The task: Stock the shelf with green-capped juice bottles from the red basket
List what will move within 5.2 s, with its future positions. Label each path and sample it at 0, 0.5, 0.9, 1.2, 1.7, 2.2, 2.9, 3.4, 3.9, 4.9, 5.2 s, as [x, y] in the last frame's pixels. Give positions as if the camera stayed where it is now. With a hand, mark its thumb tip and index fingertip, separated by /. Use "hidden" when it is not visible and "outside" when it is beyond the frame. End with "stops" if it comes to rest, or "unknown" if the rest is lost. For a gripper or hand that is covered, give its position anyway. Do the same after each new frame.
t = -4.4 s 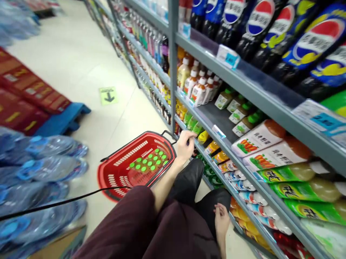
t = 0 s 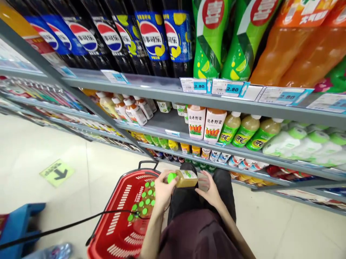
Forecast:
green-capped juice bottle with white label: [184, 178] [204, 177] [207, 177] [206, 181] [209, 176] [202, 174] [202, 177] [199, 180] [199, 181] [203, 179] [202, 182]
left hand: [178, 176]/[176, 174] [197, 168]/[196, 163] [200, 170]/[196, 164] [201, 168]/[199, 158] [209, 176]/[211, 166] [195, 167]/[202, 162] [191, 163]/[202, 161] [189, 165]/[199, 161] [189, 165]/[198, 161] [188, 164]/[197, 159] [193, 169]/[196, 159]
right hand: [198, 189]/[203, 172] [204, 188]/[210, 172] [208, 191]/[211, 171] [207, 189]/[204, 176] [210, 185]/[210, 169] [213, 176]/[203, 176] [203, 191]/[206, 176] [201, 191]/[213, 182] [201, 191]/[212, 182] [214, 178]/[205, 181] [205, 185]/[200, 197]

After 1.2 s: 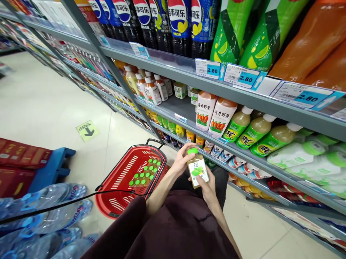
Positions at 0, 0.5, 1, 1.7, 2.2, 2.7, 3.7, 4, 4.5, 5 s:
green-capped juice bottle with white label: [197, 168] [202, 166] [195, 161] [194, 164] [191, 166] [191, 166] [195, 166] [193, 168] [192, 171] [190, 169]
left hand: [195, 155]/[196, 146] [201, 164]/[206, 157] [190, 153]/[199, 151] [188, 149]/[199, 150] [186, 150]/[197, 149] [186, 150]/[195, 149] [185, 148]/[195, 147] [188, 153]/[194, 146] [189, 154]/[192, 150] [187, 152]/[191, 149]
right hand: [196, 176]/[198, 164] [200, 173]/[205, 161] [205, 166]/[196, 164] [192, 176]/[199, 165] [191, 176]/[203, 171] [190, 176]/[202, 171] [206, 169]/[197, 170] [196, 173]/[188, 181] [186, 182]/[189, 196] [186, 182]/[185, 191]

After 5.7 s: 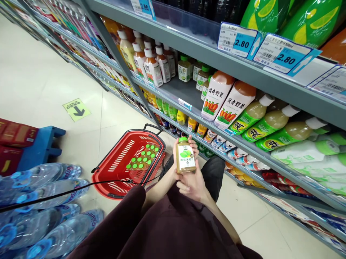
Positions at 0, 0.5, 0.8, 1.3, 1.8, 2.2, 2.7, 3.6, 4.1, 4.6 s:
green-capped juice bottle with white label: [185, 156] [187, 157] [186, 157] [188, 157] [188, 158] [194, 155] [194, 153] [185, 89] [195, 95] [194, 99]
right hand: [194, 158]/[176, 171] [196, 159]/[182, 173] [193, 163]/[184, 170] [184, 169]/[191, 166] [184, 170]/[195, 163] [198, 161]/[195, 163] [206, 160]/[191, 170] [204, 174]/[199, 173] [204, 173]/[201, 172] [202, 171]/[199, 171]

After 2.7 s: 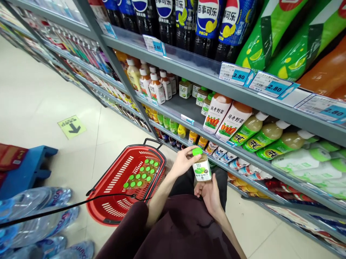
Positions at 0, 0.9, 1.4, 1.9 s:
green-capped juice bottle with white label: [201, 166] [191, 108] [198, 111] [198, 115]
left hand: [202, 157]/[200, 148] [192, 107]/[195, 96] [200, 108]/[204, 102] [202, 111]/[205, 104]
right hand: [213, 173]/[199, 184] [211, 187]/[205, 187] [211, 186]/[206, 185] [209, 185]/[205, 184]

